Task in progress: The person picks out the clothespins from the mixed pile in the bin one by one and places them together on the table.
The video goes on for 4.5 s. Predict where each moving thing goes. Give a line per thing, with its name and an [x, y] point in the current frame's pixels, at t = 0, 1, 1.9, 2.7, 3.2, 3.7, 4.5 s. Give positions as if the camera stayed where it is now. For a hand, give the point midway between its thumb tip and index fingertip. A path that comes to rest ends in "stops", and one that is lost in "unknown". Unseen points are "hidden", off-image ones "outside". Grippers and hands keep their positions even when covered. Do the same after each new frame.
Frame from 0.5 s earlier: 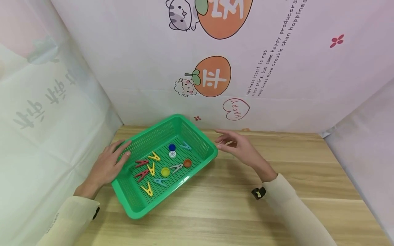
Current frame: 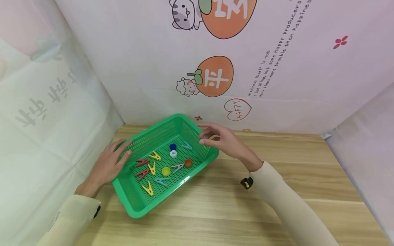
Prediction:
right hand: [203, 134] [174, 142] [154, 145] [147, 142] [147, 146] [151, 156] [159, 154]

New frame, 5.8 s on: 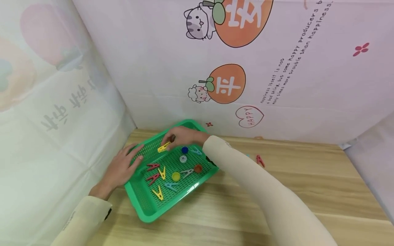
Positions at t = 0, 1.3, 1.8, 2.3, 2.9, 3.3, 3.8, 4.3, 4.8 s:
yellow clothespin: [164, 147] [200, 133] [225, 137] [250, 143] [269, 147] [271, 149] [276, 153] [272, 157] [272, 159]
right hand: [168, 149] [205, 134] [231, 138] [256, 143] [274, 149] [276, 151] [280, 155] [277, 159] [277, 163]

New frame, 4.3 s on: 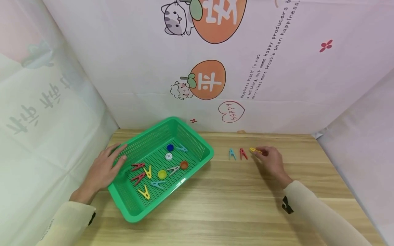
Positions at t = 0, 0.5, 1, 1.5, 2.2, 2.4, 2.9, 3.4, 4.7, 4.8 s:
right hand: [259, 151] [259, 155] [258, 158] [259, 156] [258, 147] [255, 144] [243, 138] [228, 132] [179, 132] [176, 133]

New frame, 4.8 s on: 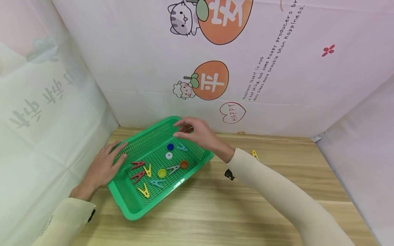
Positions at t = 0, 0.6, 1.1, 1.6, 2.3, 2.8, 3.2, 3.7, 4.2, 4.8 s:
yellow clothespin: [148, 171] [148, 171] [148, 171] [148, 171] [148, 172] [148, 172] [148, 170] [151, 166] [151, 167] [151, 163]
right hand: [178, 132] [162, 138] [154, 146] [150, 157] [149, 168] [153, 171] [154, 168] [157, 161] [159, 167] [158, 163]

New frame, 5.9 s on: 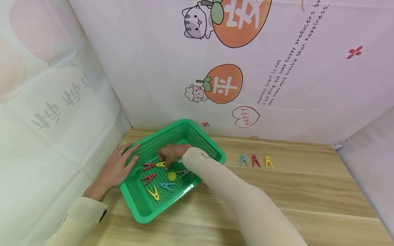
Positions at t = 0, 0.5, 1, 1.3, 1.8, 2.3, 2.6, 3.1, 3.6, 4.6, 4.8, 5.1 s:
yellow clothespin: [161, 164] [161, 157] [166, 149] [168, 148] [179, 142] [195, 140] [206, 139] [226, 143] [246, 147] [285, 156] stops
right hand: [167, 167] [165, 159] [170, 151] [174, 148] [185, 143] [200, 142] [211, 141] [232, 146] [251, 149] [289, 158] stops

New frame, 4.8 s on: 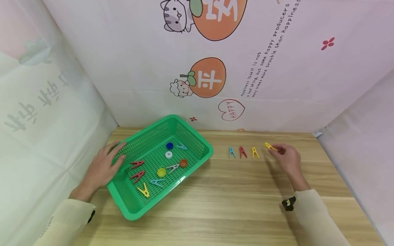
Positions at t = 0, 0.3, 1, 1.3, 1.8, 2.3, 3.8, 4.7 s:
right hand: [274, 148] [273, 150] [270, 154] [269, 154] [269, 155] [272, 151] [243, 133] [204, 139]

